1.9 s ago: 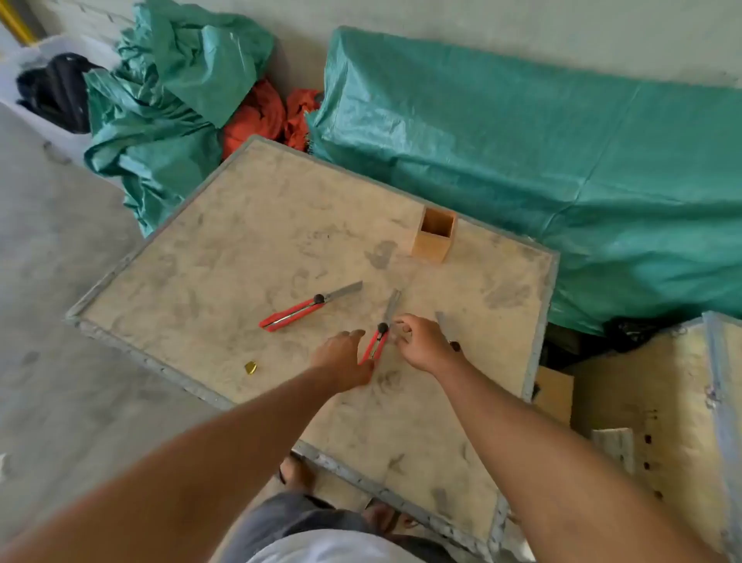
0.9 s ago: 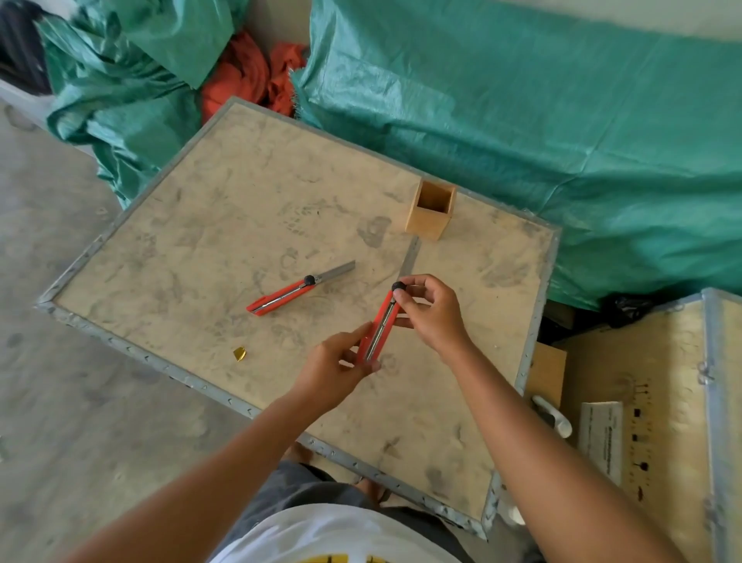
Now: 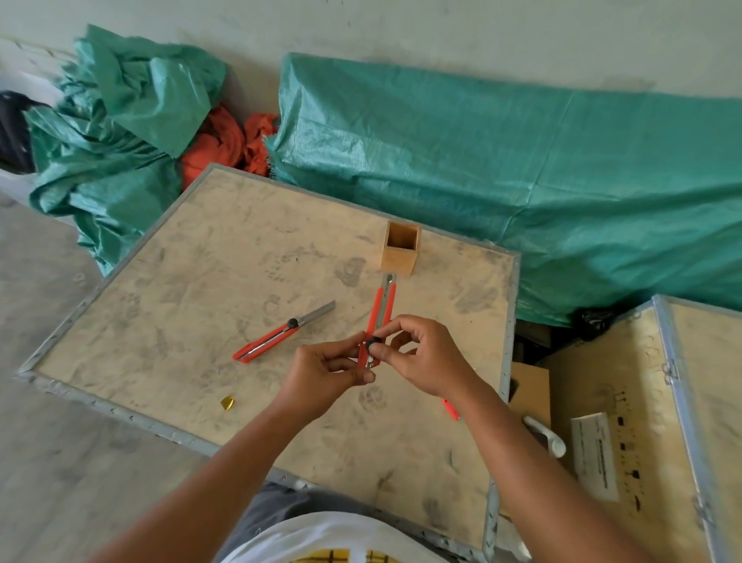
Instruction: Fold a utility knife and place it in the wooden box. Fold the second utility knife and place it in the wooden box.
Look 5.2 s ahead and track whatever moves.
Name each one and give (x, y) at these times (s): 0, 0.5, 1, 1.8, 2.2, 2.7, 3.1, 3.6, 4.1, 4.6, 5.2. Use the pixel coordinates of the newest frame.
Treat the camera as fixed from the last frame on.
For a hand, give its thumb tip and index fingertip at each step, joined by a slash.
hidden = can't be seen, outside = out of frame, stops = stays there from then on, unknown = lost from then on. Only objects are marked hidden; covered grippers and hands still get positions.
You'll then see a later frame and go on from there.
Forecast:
red utility knife: (378, 322) (394, 311) (414, 272) (421, 227) (416, 229) stops
red utility knife: (268, 340) (268, 340) (268, 340) (268, 340) (268, 340) (268, 340) (262, 337) (273, 320) (357, 313) (382, 289) (410, 281)
left hand: (372, 379)/(366, 336) (385, 367)/(383, 325) (397, 320)/(399, 281) (390, 246)/(386, 230) (379, 248)/(375, 242) (287, 311)/(279, 300) (256, 359)/(260, 346) (269, 350)/(273, 327) (340, 354)/(344, 319) (364, 341)/(369, 307) (384, 332)/(391, 297)
right hand: (373, 345)/(375, 337) (389, 334)/(392, 320) (418, 275)/(416, 263) (423, 232)/(420, 222) (416, 246)/(414, 235) (324, 314)/(323, 304) (287, 327)/(295, 319) (304, 300)/(306, 290) (372, 295)/(369, 283) (378, 313)/(373, 299) (396, 301)/(405, 288)

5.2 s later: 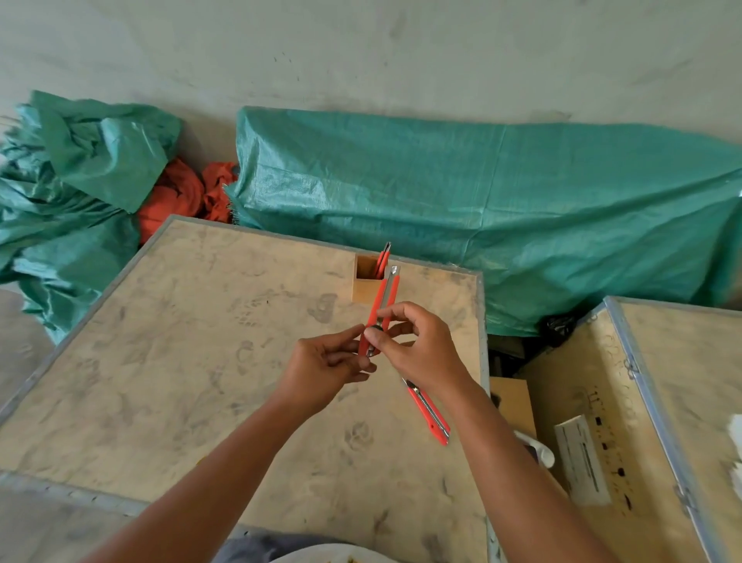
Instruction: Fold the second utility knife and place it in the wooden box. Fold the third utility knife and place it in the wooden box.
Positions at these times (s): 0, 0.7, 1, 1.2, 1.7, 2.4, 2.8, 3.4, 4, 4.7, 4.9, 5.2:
red utility knife: (380, 311) (391, 258) (394, 249) (391, 257) (379, 269) stops
red utility knife: (427, 410) (427, 410) (427, 410) (427, 410) (427, 410) (427, 410) (429, 410) (398, 393) (346, 350) (372, 309) (377, 299) (389, 272)
left hand: (362, 364)/(365, 329) (363, 297)/(371, 272) (366, 277)/(355, 254) (363, 280)/(356, 263) (365, 278)/(352, 262) (432, 417)/(414, 394) (437, 441)/(432, 419) (391, 429)/(390, 399) (330, 390)/(337, 364) (355, 354)/(360, 327) (361, 338)/(366, 314) (368, 303)/(374, 283)
right hand: (370, 332)/(377, 318) (390, 267)/(389, 250) (394, 255)/(393, 245) (392, 265)/(387, 257) (395, 277)/(387, 268) (430, 375)/(416, 367) (423, 390)/(412, 382) (407, 364)/(405, 355) (343, 375)/(335, 356) (367, 341)/(363, 326) (369, 321)/(379, 318) (395, 278)/(391, 265)

